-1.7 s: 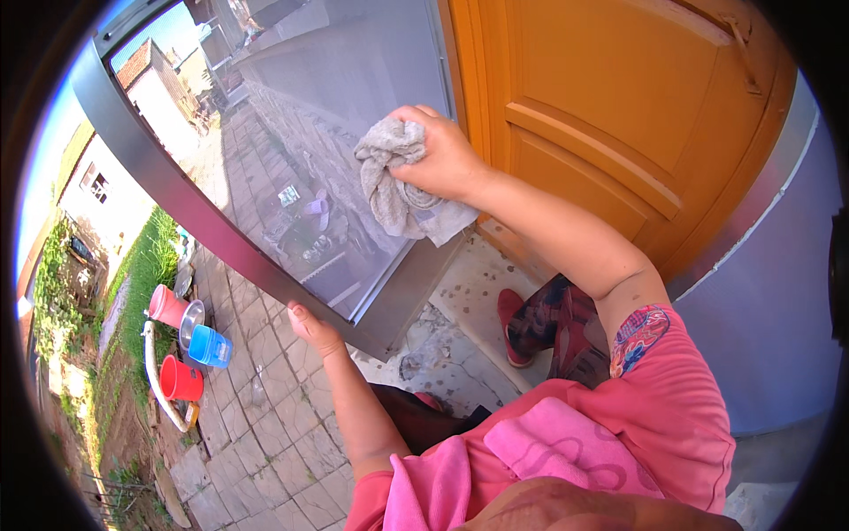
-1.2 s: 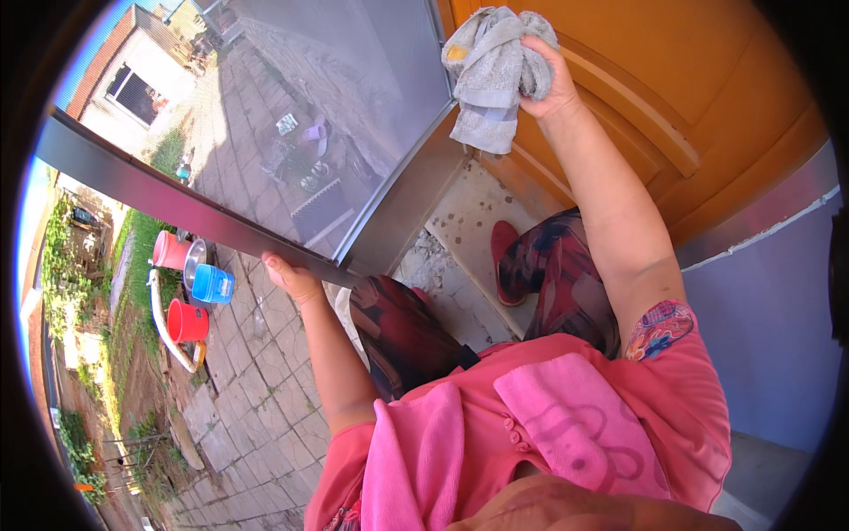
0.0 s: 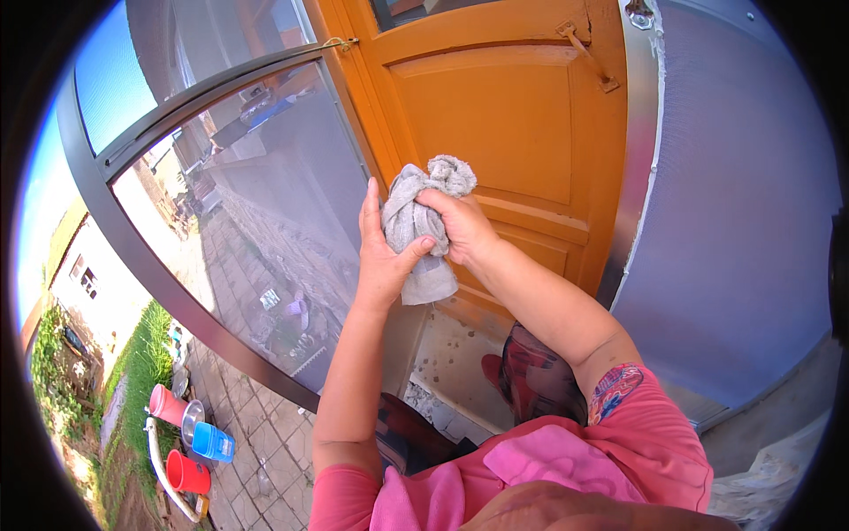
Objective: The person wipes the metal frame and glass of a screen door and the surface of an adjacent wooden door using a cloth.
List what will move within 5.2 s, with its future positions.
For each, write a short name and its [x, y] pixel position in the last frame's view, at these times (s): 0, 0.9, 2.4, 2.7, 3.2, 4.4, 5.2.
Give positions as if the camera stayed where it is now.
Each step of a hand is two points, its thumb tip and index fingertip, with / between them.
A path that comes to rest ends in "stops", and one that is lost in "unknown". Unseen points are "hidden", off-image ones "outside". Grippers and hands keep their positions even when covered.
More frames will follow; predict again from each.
grey cleaning cloth: [422, 216] [428, 13] [469, 61] [437, 23] [497, 54] [545, 58] [523, 50]
left hand: [432, 237]/[374, 184] outside outside [451, 10]/[442, 8] [505, 35]/[509, 20] [538, 50]/[554, 36] [520, 42]/[538, 25]
right hand: [420, 189]/[413, 180] [568, 52]/[585, 36] [572, 62]/[589, 43] stops

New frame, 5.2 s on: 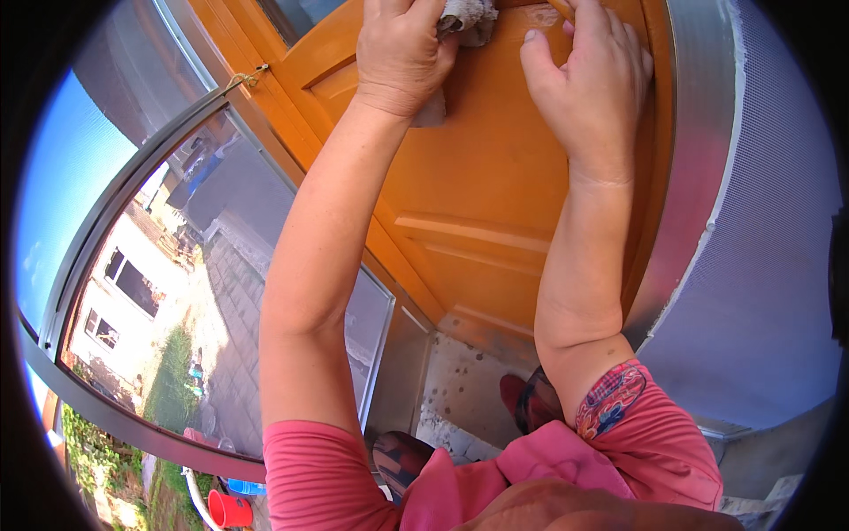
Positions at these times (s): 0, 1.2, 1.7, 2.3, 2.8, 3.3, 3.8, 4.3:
grey cleaning cloth: [460, 27] [341, 56] [319, 104] [408, 86] [415, 100] [360, 97] [508, 97] [570, 38]
left hand: [454, 15]/outside [321, 39]/[334, 22] [292, 62]/[285, 49] [392, 84]/[396, 55] [404, 97]/[402, 67] [375, 101]/[367, 81] [487, 130]/[525, 103] outside
right hand: [548, 31]/outside [541, 27]/outside [545, 19]/outside [550, 29]/outside [550, 31]/outside [549, 34]/outside [557, 37]/[588, 0] [649, 83]/[663, 74]

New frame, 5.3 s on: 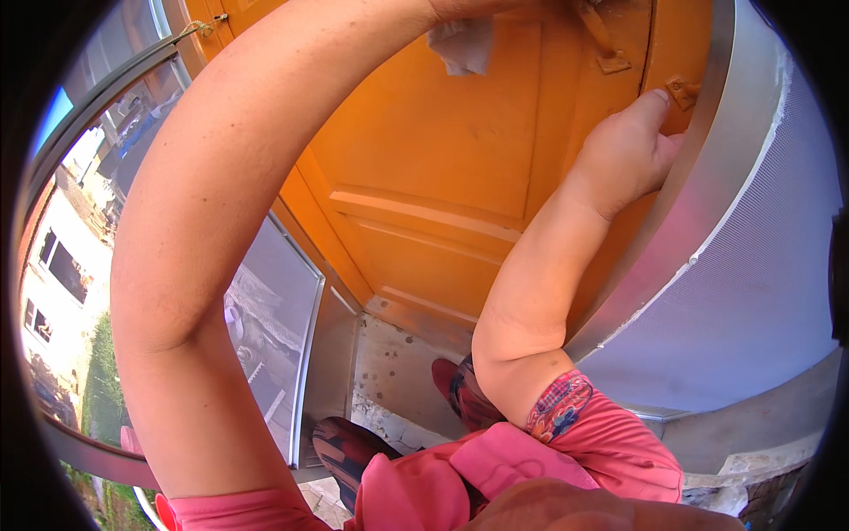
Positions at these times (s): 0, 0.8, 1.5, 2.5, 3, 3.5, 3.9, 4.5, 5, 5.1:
grey cleaning cloth: [462, 40] [604, 37] [408, 88] [511, 26] [579, 29] [475, 31] [510, 45] [580, 31] outside [577, 1]
left hand: outside outside [386, 36]/outside [532, 11]/outside [548, 16]/outside outside outside [599, 6]/outside unknown
right hand: [666, 88]/[682, 92] [630, 55]/[645, 42] [581, 51]/[643, 28] [546, 55]/[576, 25] [587, 62]/[614, 22] [587, 63]/[616, 20] [589, 63]/[617, 27] [588, 58]/[614, 36] [567, 59]/[594, 37] [581, 64]/[607, 44]

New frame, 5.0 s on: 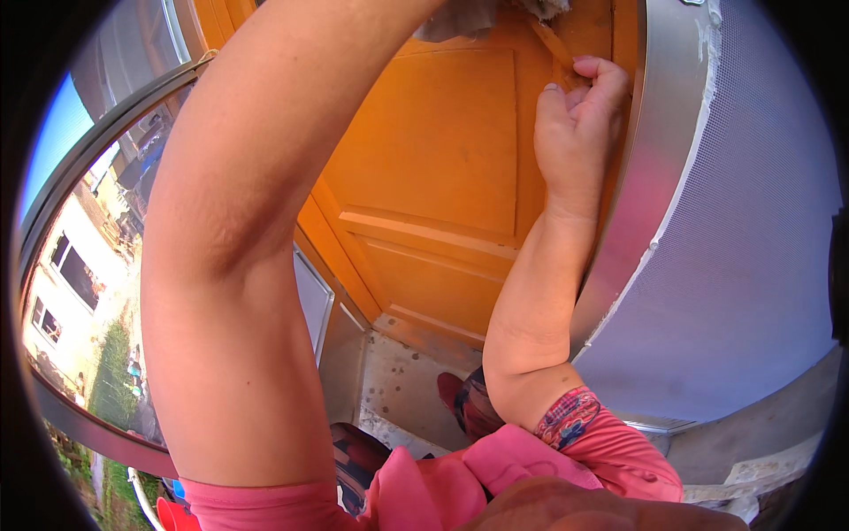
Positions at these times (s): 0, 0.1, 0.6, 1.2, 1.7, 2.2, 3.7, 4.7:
grey cleaning cloth: [484, 13] [543, 25] [497, 26] [521, 21] [541, 88] [555, 66] [510, 98] [499, 122]
left hand: outside outside outside outside [571, 17]/[580, 9] outside outside outside
right hand: [537, 81]/[560, 58] [550, 85]/[573, 63] [541, 84]/[566, 65] [546, 97]/[567, 72] [559, 101]/[580, 82] [556, 92]/[576, 75] [530, 88]/[570, 80] [538, 79]/[574, 73]

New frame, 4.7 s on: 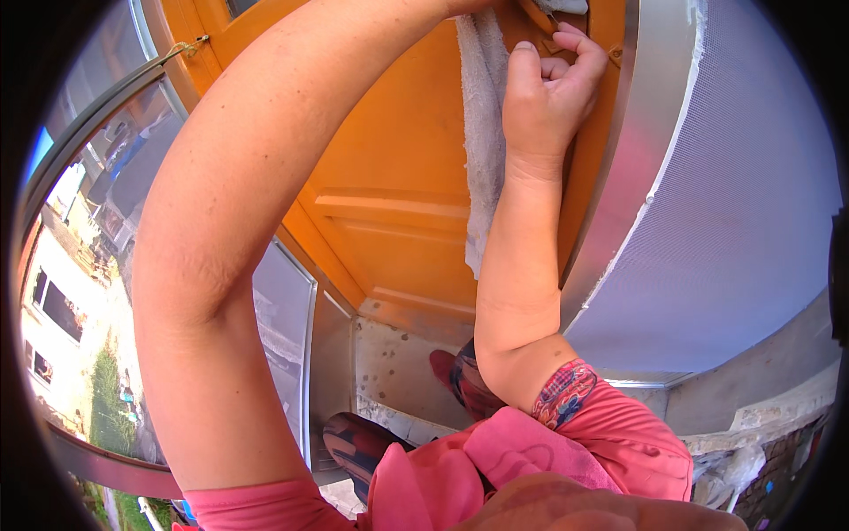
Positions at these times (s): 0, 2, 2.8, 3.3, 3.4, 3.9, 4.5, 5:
grey cleaning cloth: [484, 86] [405, 263] [390, 104] [451, 154] [443, 164] [447, 97] [420, 114] [426, 98]
left hand: outside [343, 240]/[345, 210] [385, 104]/[336, 94] [454, 179]/[443, 149] [445, 187]/[436, 155] [447, 123]/[431, 87] [423, 79]/[400, 39] [424, 122]/[412, 83]
right hand: [522, 43]/[556, 38] [441, 216]/[424, 214] [497, 13]/outside [494, 6]/outside [491, 9]/outside stops

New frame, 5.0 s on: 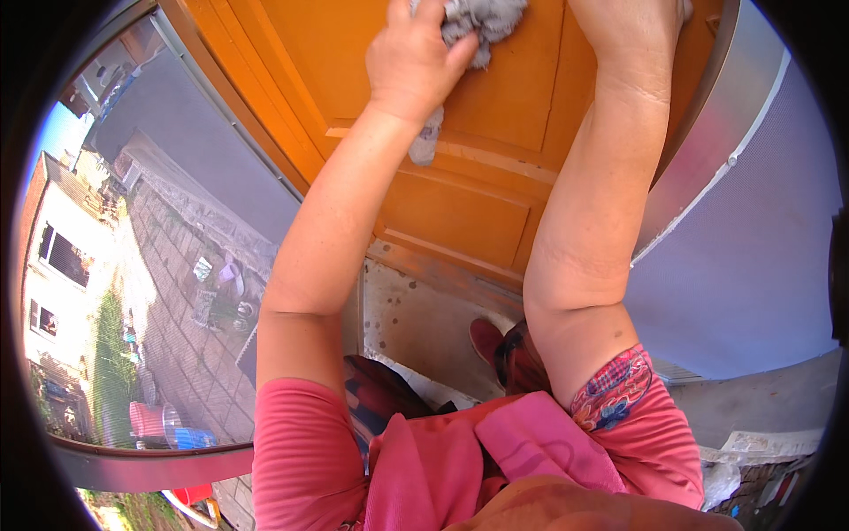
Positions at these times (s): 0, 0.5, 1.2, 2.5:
grey cleaning cloth: [478, 24] [510, 79] outside [300, 7]
left hand: [471, 51]/[462, 3] [492, 99]/[500, 55] outside outside

